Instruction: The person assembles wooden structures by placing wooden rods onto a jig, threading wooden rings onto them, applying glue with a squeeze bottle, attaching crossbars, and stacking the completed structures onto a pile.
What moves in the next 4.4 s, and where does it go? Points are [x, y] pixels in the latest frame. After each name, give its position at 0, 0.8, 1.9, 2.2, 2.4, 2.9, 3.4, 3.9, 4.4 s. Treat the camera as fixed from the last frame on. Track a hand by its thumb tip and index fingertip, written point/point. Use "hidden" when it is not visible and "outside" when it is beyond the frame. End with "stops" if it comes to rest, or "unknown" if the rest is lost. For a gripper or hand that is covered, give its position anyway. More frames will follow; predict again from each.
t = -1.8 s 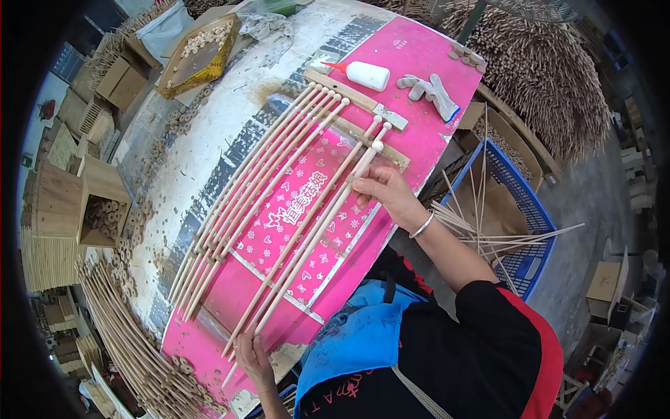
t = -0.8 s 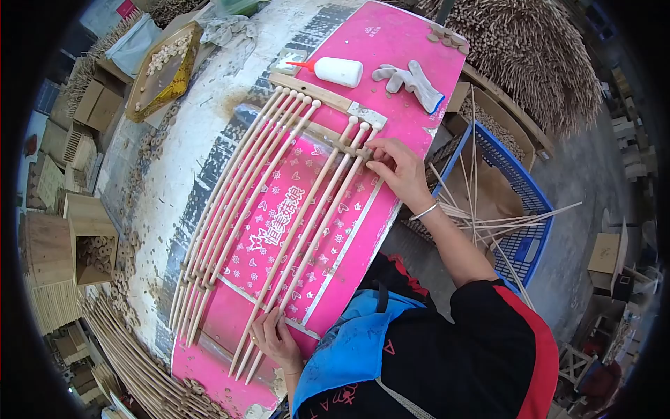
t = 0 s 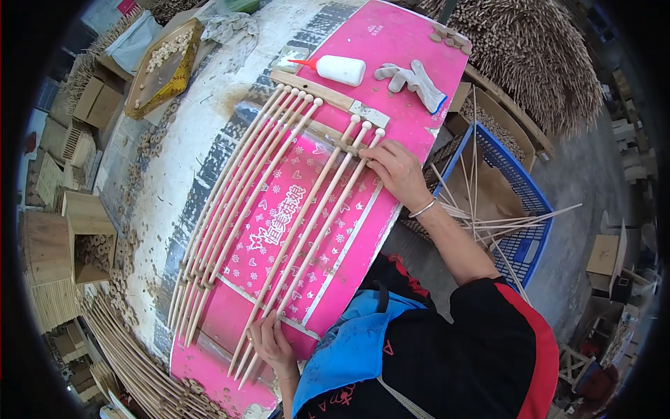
ball-tipped wooden rod: [310, 255] [300, 267] stops
ball-tipped wooden rod: [245, 208] [245, 208] [269, 243] [265, 268] [266, 270] [271, 268] [272, 244] [270, 234] [270, 233]
left hand: [276, 321]/[273, 313] [213, 304]/[200, 294] [244, 363]/[239, 359] [241, 375]/[240, 368] [243, 372]/[242, 370] [238, 366]/[237, 364] [233, 332]/[231, 330] [233, 311]/[230, 307] [233, 309]/[230, 306]
right hand: [371, 165]/[366, 153] [364, 181]/[360, 173] [244, 307]/[241, 304] [268, 227]/[260, 225] [277, 217]/[271, 215] [294, 200]/[291, 202] [347, 140]/[352, 153] [362, 147]/[360, 153] [334, 176]/[329, 163]

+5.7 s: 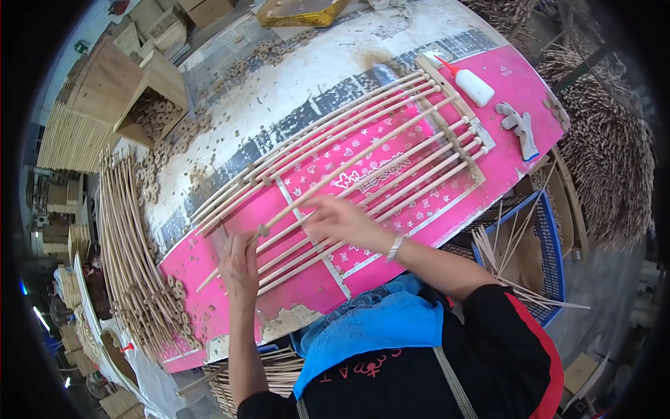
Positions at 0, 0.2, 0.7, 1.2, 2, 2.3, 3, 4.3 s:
ball-tipped wooden rod: [317, 188] [336, 189] [321, 191] [318, 204] [323, 205] [326, 201] [332, 182] [328, 182]
ball-tipped wooden rod: [308, 155] [308, 155] [308, 155] [308, 155] [308, 155] [308, 155] [308, 155] [357, 181]
left hand: [251, 242]/[251, 237] [263, 268]/[261, 262] [238, 302]/[241, 294] [237, 301]/[237, 301] [233, 290]/[231, 288] [234, 282]/[233, 282] [264, 231]/[262, 227] [263, 274]/[261, 271]
right hand: [307, 227]/[300, 210] [269, 258]/[263, 246] [349, 166]/[341, 165] [387, 142]/[379, 150] [411, 135]/[402, 148] [417, 134]/[410, 148] [474, 125]/[472, 139] [277, 260]/[271, 254]

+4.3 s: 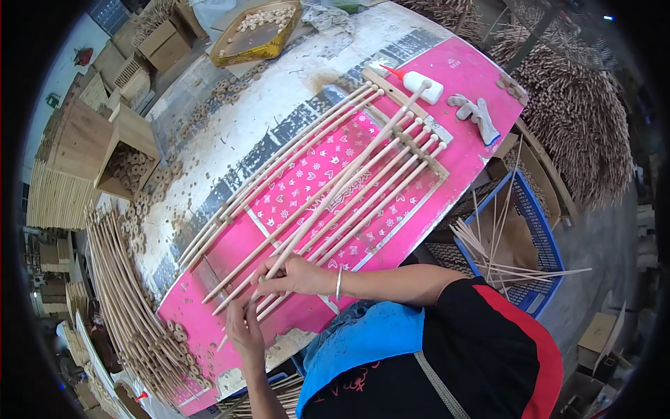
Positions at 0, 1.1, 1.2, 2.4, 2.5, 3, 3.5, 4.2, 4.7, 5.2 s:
ball-tipped wooden rod: [327, 201] [290, 230] [291, 230] [299, 194] [299, 195] [292, 200] stops
ball-tipped wooden rod: [271, 176] [271, 176] [271, 176] [271, 176] [271, 176] [275, 182] [289, 205] [273, 233] [277, 232] [282, 206]
left hand: [251, 303]/[249, 301] [227, 331]/[225, 331] [226, 330]/[224, 330] [242, 255]/[239, 250] [243, 254]/[240, 248] [224, 233]/[220, 226] [227, 272]/[224, 268] [218, 338]/[220, 336] [218, 328]/[217, 327] [216, 283]/[216, 281]
right hand: [260, 288]/[255, 284] [347, 155]/[336, 162] [347, 155]/[342, 165] [416, 139]/[405, 153] [413, 140]/[402, 154] [376, 163]/[370, 173] [252, 256]/[248, 249] [304, 173]/[295, 171] [328, 164]/[317, 167] [375, 128]/[375, 141]

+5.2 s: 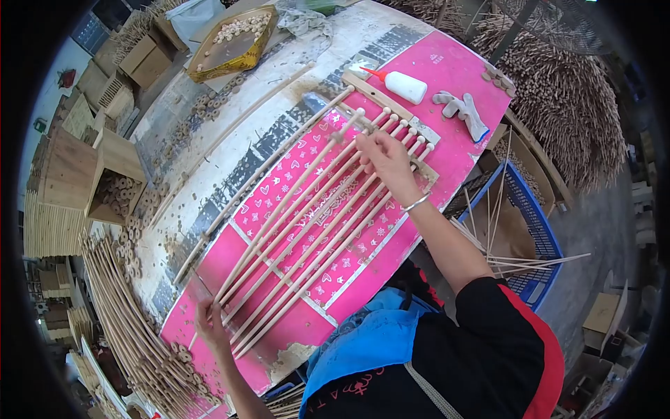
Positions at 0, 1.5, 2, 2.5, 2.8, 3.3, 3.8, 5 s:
ball-tipped wooden rod: [251, 180] [251, 180] [251, 180] [253, 194] [276, 205] [262, 221] [261, 227] [274, 193]
left hand: [214, 304]/[213, 302] [228, 260]/[227, 257] [213, 254]/[206, 245] [194, 268]/[191, 263] [215, 304]/[215, 300] [214, 344]/[216, 341] [210, 342]/[210, 340] [216, 260]/[215, 254]
right hand: [358, 137]/[359, 150] [358, 122]/[355, 116] [357, 120]/[354, 113] [246, 254]/[242, 248] [222, 294]/[219, 288] [271, 188]/[264, 185] [302, 150]/[295, 150] [385, 120]/[384, 138]

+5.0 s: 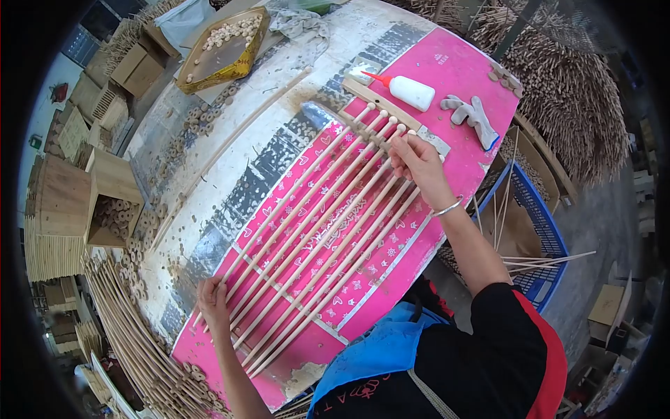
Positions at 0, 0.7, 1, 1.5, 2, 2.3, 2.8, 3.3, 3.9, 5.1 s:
ball-tipped wooden rod: [276, 212] [267, 223] [267, 223] [267, 223] [267, 223] [267, 223] [267, 223] [267, 223] [267, 223] hidden
ball-tipped wooden rod: [221, 150] [223, 158] [234, 153] [279, 221] [273, 249] [267, 263] [266, 263] [261, 233] [266, 206] [206, 284]
white glue bottle with red nozzle: [410, 92] [410, 92] [410, 92] [410, 92] [410, 92] [410, 92] [410, 92] [410, 92] [410, 92] [202, 269]
left hand: [223, 285]/[221, 279] [177, 214]/[170, 200] [178, 225]/[177, 217] [239, 328]/[234, 318] [238, 369]/[240, 365] [235, 373]/[234, 372] [223, 364]/[220, 358] [209, 324]/[208, 321] [215, 263]/[215, 258] [250, 259]/[232, 253]
right hand: [395, 137]/[393, 155] [339, 187]/[338, 189] [314, 199]/[313, 197] [239, 317]/[235, 311] [275, 243]/[263, 235] [295, 207]/[281, 199] [312, 184]/[308, 191] [334, 143]/[339, 154] [406, 114]/[401, 121] [213, 277]/[192, 258]

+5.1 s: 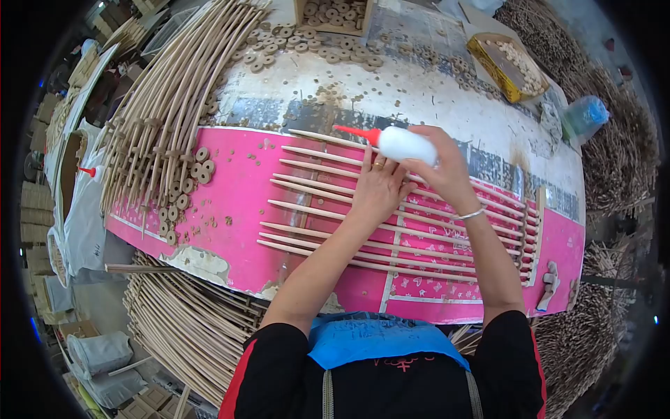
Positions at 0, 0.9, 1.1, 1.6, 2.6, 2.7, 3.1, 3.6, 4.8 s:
white glue bottle with red nozzle: [403, 146] [375, 141] [375, 145] [373, 156] [364, 178] [361, 182] [360, 190] [355, 202] [334, 220]
left hand: [412, 185]/[403, 163] [412, 183]/[402, 155] [410, 184]/[402, 160] [408, 185]/[404, 162] [414, 184]/[409, 153] [416, 186]/[410, 154] [416, 187]/[411, 154] [417, 196]/[410, 155] [414, 199]/[407, 160]
right hand: [406, 163]/[413, 131] [378, 152]/[381, 126] [379, 157]/[380, 130] [375, 168]/[374, 140] [366, 193]/[363, 163] [364, 195]/[359, 166] [362, 204]/[354, 173] [358, 221]/[345, 186] [339, 234]/[317, 208]

